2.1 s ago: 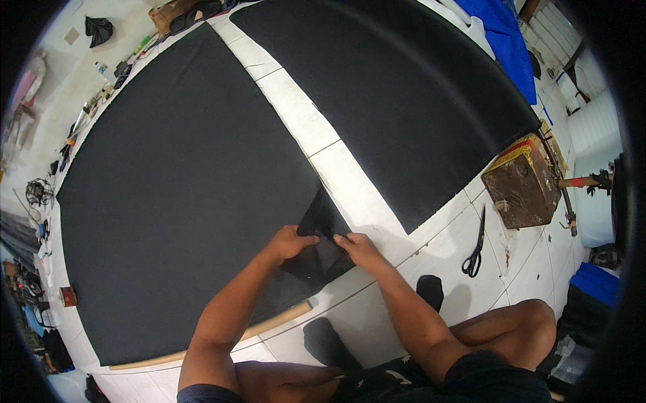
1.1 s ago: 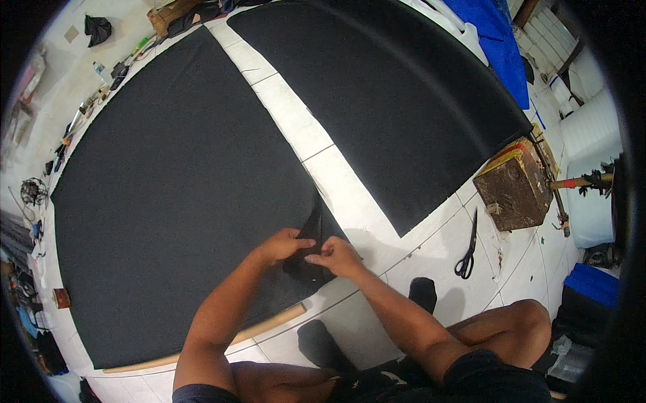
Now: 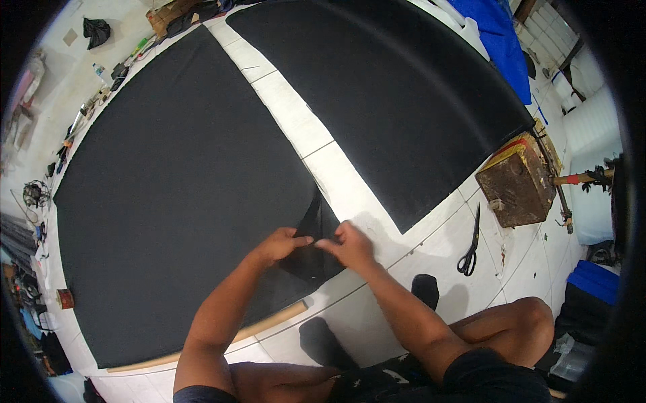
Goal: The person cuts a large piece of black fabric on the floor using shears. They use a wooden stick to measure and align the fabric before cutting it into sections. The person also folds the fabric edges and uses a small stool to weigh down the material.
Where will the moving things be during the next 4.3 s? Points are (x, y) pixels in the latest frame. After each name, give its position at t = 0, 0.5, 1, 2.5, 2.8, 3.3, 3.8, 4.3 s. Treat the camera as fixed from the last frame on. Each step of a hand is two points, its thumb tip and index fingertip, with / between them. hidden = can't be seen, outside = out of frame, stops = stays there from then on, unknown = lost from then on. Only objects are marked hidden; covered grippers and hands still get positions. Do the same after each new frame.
right hand: (322, 245)/(342, 236) (330, 242)/(337, 252) (319, 244)/(335, 238) (337, 226)/(350, 225) (314, 249)/(325, 253) (327, 235)/(341, 234) (333, 238)/(337, 249) (313, 249)/(324, 251)

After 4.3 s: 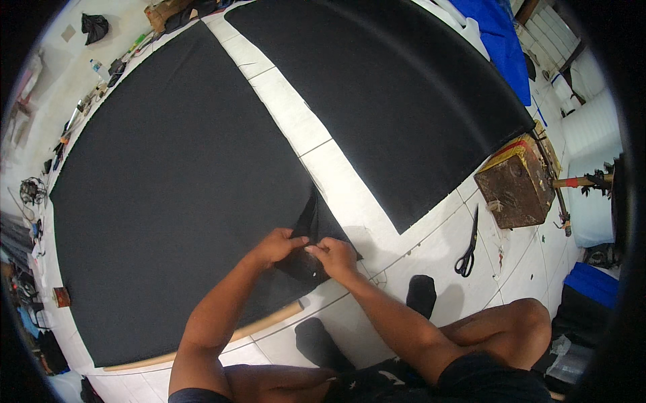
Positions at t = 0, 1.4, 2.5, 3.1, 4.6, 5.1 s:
right hand: (308, 249)/(320, 251) (307, 251)/(319, 251) (328, 236)/(340, 240) (322, 245)/(332, 252) (312, 247)/(330, 254) (340, 229)/(353, 235)

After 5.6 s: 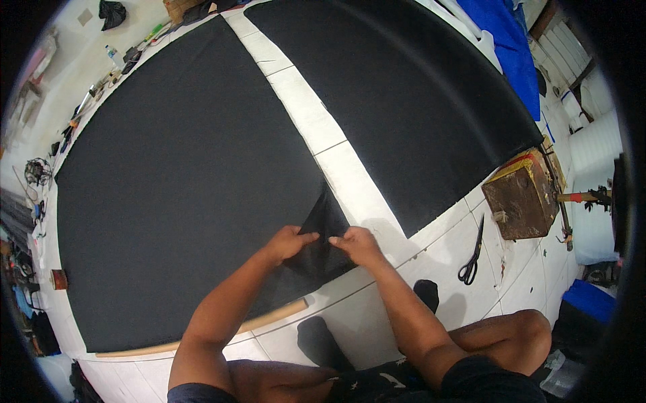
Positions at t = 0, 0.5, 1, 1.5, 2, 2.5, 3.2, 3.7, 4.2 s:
right hand: (332, 242)/(346, 245) (316, 250)/(329, 251) (325, 236)/(344, 236) (333, 247)/(336, 253) (313, 252)/(329, 246) (334, 233)/(351, 239) (339, 228)/(349, 233) (326, 244)/(333, 252) (314, 253)/(327, 253)

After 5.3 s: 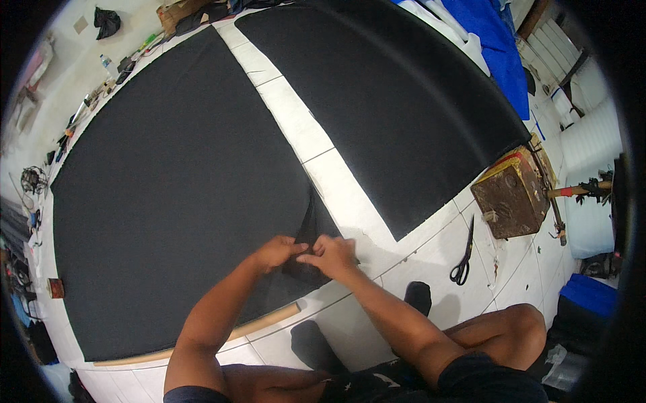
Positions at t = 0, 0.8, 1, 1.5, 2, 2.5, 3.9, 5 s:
right hand: (308, 250)/(322, 246) (311, 254)/(321, 260) (323, 239)/(335, 242) (317, 253)/(329, 258) (314, 252)/(320, 255) (309, 256)/(318, 255) (321, 244)/(332, 250) (304, 259)/(318, 257)

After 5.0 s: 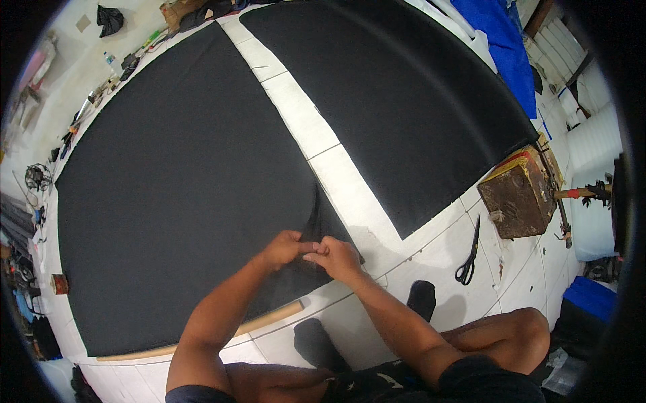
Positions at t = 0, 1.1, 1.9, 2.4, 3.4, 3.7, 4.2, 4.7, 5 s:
cut black fabric sheets: (186, 193) (173, 198) stops
long black fabric from roll: hidden (367, 22) hidden hidden hidden hidden hidden hidden (19, 251)
left hand: (313, 245)/(305, 251) (250, 313)/(249, 312) unknown
right hand: (308, 256)/(322, 254) (453, 18)/(446, 30) unknown

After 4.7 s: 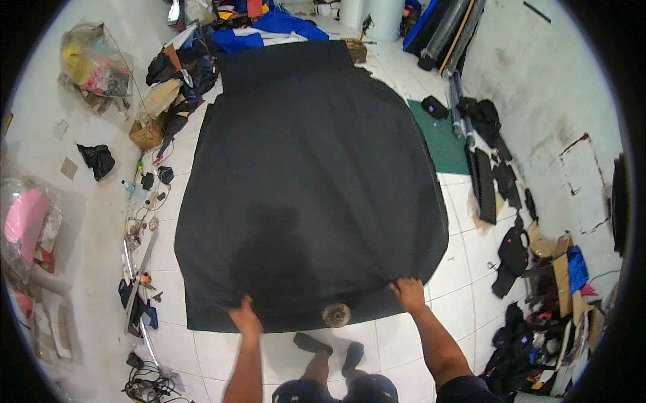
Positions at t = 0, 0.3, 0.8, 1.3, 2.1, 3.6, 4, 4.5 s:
long black fabric from roll: (308, 176) (300, 217) (307, 233) (306, 233) (272, 241) (304, 225) (290, 230) (313, 240)
rusty cylindrical can weight: (336, 314) (336, 314) (336, 314) (336, 314) (336, 314) (336, 314) (330, 317) (329, 353)
left hand: (243, 296)/(232, 292) (275, 330)/(274, 327) (280, 313)/(283, 314) (235, 310)/(236, 310) (228, 306)/(220, 301) (251, 315)/(252, 319) stops
right hand: (390, 286)/(398, 286) (389, 313)/(392, 310) (383, 304)/(385, 301) (400, 292)/(401, 287) (421, 288)/(423, 282) (376, 300)/(378, 294) (331, 319)/(335, 313) (326, 355)/(327, 348)

